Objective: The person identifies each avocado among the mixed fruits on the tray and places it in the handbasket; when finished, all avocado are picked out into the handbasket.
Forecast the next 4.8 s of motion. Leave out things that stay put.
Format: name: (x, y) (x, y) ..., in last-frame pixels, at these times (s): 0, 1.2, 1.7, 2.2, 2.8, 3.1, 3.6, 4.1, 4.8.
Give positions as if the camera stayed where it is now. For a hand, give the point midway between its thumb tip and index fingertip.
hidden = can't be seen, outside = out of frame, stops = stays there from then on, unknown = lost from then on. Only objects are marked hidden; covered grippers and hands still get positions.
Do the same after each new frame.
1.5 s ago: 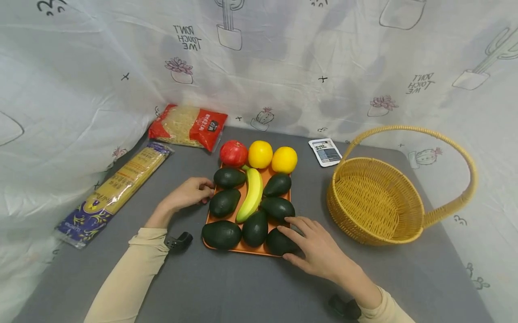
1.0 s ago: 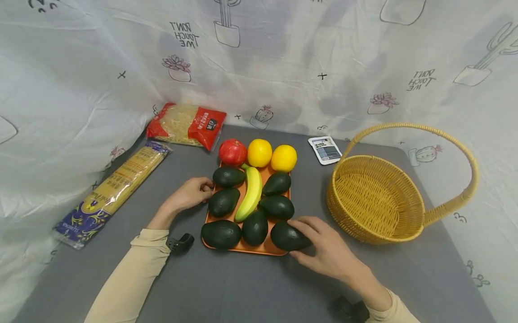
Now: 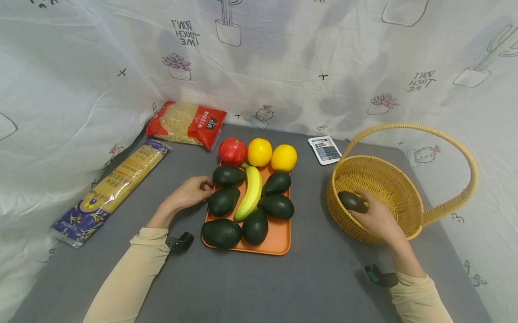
dark green avocado: (277, 205) (277, 208) (369, 185) (379, 206) (382, 214) stops
dark green avocado: (255, 227) (255, 227) (255, 227) (255, 227) (255, 227) (255, 227) (262, 228) (353, 180) (347, 183)
right hand: (351, 202) (273, 210) (368, 186) (380, 206) (329, 198) (258, 235) (255, 236) (350, 181) (344, 182)

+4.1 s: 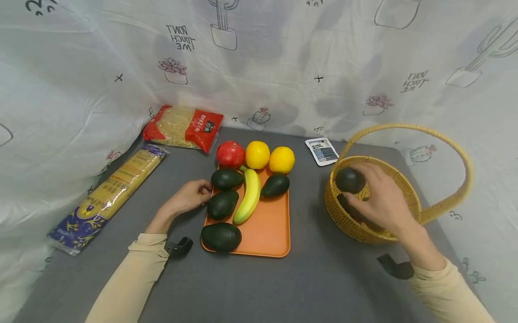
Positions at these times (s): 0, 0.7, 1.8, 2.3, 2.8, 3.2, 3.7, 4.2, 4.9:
dark green avocado: (275, 186) (275, 186) (273, 189) (282, 187) (365, 178) (368, 173) (362, 178) stops
right hand: (348, 182) (342, 183) (270, 188) (279, 187) (362, 177) (369, 173) (362, 180) (335, 181) (232, 224)

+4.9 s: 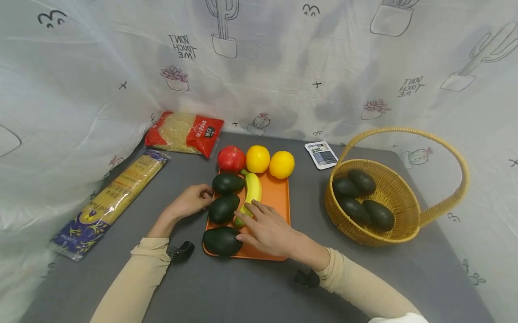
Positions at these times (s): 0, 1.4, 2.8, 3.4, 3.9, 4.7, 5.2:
dark green avocado: (223, 241) (294, 201) hidden (391, 206) stops
dark green avocado: (223, 208) (223, 208) (223, 208) (223, 208) (222, 216) (268, 201) (374, 187)
right hand: (233, 227) (292, 205) (364, 192) (246, 209) (219, 221) (264, 204) (370, 184)

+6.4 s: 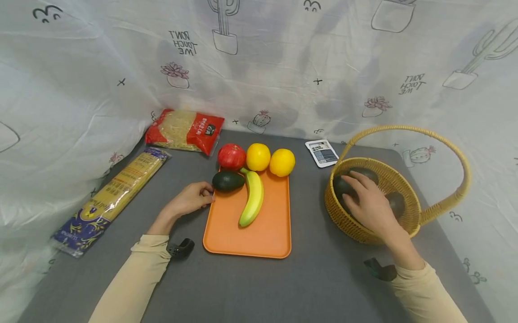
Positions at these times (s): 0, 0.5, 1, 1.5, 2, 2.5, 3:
dark green avocado: (228, 181) (228, 181) (224, 183) (223, 186) (253, 178) (362, 174) (392, 174)
right hand: (341, 187) (256, 188) (221, 184) (217, 188) (246, 178) (358, 172) (393, 171)

